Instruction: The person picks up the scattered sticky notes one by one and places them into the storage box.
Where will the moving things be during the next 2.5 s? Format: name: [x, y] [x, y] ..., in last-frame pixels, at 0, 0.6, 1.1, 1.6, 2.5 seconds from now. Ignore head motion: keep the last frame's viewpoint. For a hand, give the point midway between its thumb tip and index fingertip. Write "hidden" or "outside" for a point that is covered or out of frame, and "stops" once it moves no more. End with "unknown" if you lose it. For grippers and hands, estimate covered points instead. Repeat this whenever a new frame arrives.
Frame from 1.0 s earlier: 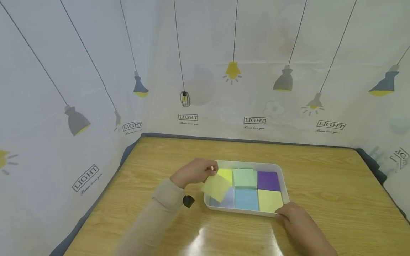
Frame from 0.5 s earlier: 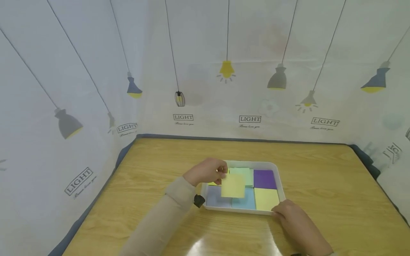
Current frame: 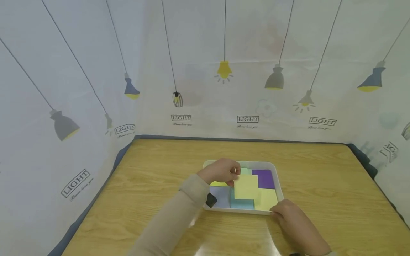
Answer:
pale yellow sticky note: [246, 187] [263, 194] [267, 196] stops
left hand: [237, 176] [253, 181] [256, 184] [254, 186] [253, 189]

